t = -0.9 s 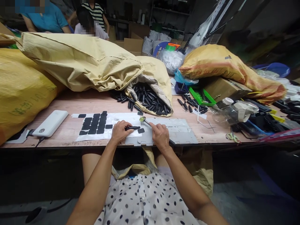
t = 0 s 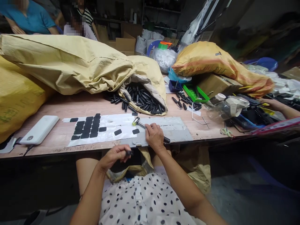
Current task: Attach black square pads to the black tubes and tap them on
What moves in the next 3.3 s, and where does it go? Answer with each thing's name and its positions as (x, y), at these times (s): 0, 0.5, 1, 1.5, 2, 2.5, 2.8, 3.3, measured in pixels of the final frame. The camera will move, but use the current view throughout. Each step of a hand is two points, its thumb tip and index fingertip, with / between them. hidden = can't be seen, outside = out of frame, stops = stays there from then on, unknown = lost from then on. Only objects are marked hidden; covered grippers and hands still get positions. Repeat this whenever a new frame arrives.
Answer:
small hammer with yellow-green tip: (146, 128) (146, 128) (146, 128) (146, 129) (146, 128) (139, 131) (135, 131) (139, 132)
black tube: hidden hidden hidden (112, 95) (123, 127) (125, 128) stops
left hand: (129, 150)/(130, 154) (128, 156)/(126, 159) (130, 116)/(128, 119) (117, 96)/(114, 97) (124, 129)/(124, 128) (126, 129)/(126, 127) stops
right hand: (147, 129)/(144, 125) (147, 130)/(144, 126) (147, 130)/(145, 126) (147, 131)/(144, 128) (147, 130)/(144, 127) (142, 133)/(138, 129) (139, 136)/(132, 128) (143, 135)/(136, 129)

